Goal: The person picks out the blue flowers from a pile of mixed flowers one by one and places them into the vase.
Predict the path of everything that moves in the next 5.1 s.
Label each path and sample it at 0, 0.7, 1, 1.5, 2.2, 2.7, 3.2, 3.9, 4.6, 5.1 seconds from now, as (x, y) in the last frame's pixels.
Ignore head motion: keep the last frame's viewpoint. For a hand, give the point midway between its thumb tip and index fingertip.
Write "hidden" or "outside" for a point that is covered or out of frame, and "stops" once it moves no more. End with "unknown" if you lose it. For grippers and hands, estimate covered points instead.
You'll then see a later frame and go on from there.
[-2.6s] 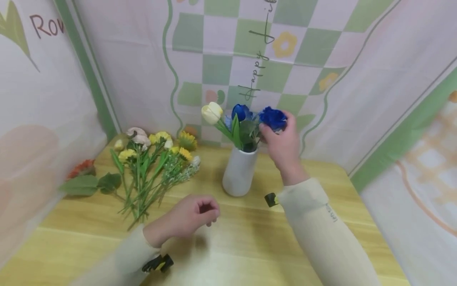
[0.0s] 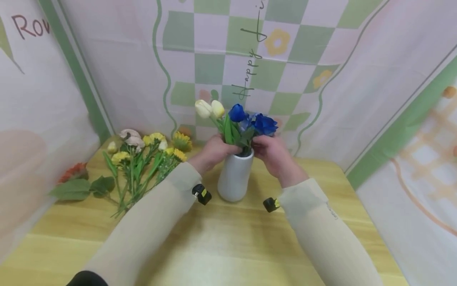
single white tulip: (190, 162) (190, 162) (190, 162) (190, 162) (177, 136) (168, 110) (183, 111) (262, 148) (272, 137) (363, 81)
small yellow daisy with leafy stem: (178, 156) (178, 156) (178, 156) (178, 156) (178, 156) (168, 153) (172, 171) stops
left hand: (247, 144) (207, 172) (167, 191) (154, 197) (160, 189) (166, 182) (183, 202) (215, 233) (215, 233) (210, 236)
right hand: (261, 136) (282, 157) (276, 188) (277, 220) (270, 254) (258, 244) (217, 228) (231, 202) (227, 208) (272, 154)

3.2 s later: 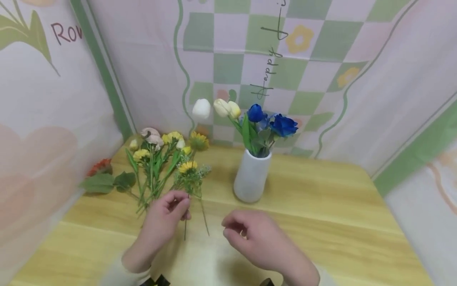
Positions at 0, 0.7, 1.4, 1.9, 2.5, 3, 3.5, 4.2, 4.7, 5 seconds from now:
single white tulip: (201, 110) (282, 149) (292, 137) (397, 79) (365, 69) (317, 86) (282, 123) (285, 128) stops
left hand: (200, 200) (230, 233) (231, 233) (226, 236) (202, 228) (205, 231) (206, 233) (206, 233) (197, 220) (202, 211)
right hand: (233, 229) (247, 203) (244, 209) (291, 155) (297, 132) (281, 145) (280, 142) (278, 151) (285, 169) (284, 189)

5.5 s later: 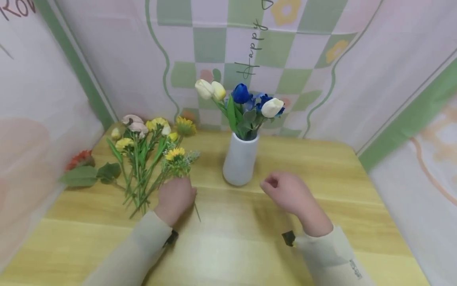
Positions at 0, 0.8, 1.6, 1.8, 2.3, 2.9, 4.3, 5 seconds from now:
small yellow daisy with leafy stem: (176, 156) (182, 155) (225, 146) (236, 149) (250, 151) (255, 149) (282, 142) (312, 95)
left hand: (200, 194) (196, 195) (225, 212) (231, 217) (235, 225) (235, 225) (226, 226) (222, 230)
right hand: (272, 184) (260, 202) (234, 209) (234, 208) (239, 206) (245, 199) (257, 187) (284, 128)

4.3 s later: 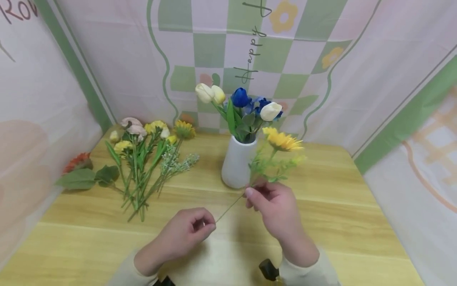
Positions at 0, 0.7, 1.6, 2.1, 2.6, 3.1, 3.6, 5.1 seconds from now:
small yellow daisy with leafy stem: (281, 145) (310, 99) (227, 96) (219, 105) stops
large yellow sunflower: (184, 130) (184, 130) (184, 130) (184, 130) (184, 130) (184, 130) (184, 130) (172, 114)
left hand: (225, 228) (221, 232) (220, 233) (220, 234) (220, 233) (206, 226) (174, 197) (168, 178)
right hand: (256, 189) (282, 131) (247, 135) (248, 141) (246, 136) (270, 160) (297, 177) (308, 186)

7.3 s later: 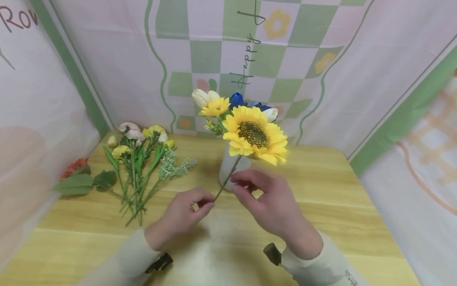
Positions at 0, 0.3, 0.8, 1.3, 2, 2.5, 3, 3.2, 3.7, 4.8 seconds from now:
large yellow sunflower: (255, 136) (259, 120) (269, 125) (355, 32) (333, 55) (332, 84) (310, 100) (296, 103) (288, 115) (287, 115)
left hand: (224, 204) (227, 205) (227, 206) (207, 205) (194, 204) (194, 205) (194, 207) (193, 207) (193, 208) (261, 155)
right hand: (241, 184) (242, 180) (247, 171) (288, 99) (289, 106) (289, 119) (277, 130) (269, 134) (262, 141) (268, 131)

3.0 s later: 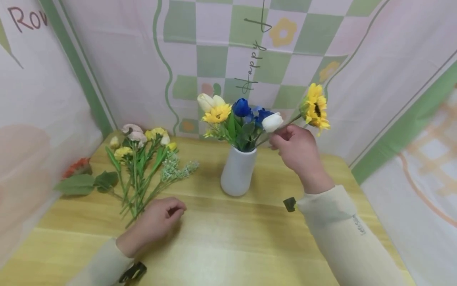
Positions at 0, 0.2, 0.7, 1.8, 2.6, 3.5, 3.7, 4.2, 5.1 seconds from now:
large yellow sunflower: (314, 107) (299, 110) (292, 121) (290, 122) (277, 129) stops
left hand: (195, 211) (194, 211) (194, 212) (264, 161) (271, 148) (188, 199) (163, 194) (157, 200) (152, 187)
right hand: (281, 136) (273, 140) (265, 146) (272, 137) (267, 139) (259, 200) (257, 207) (258, 209) (253, 211)

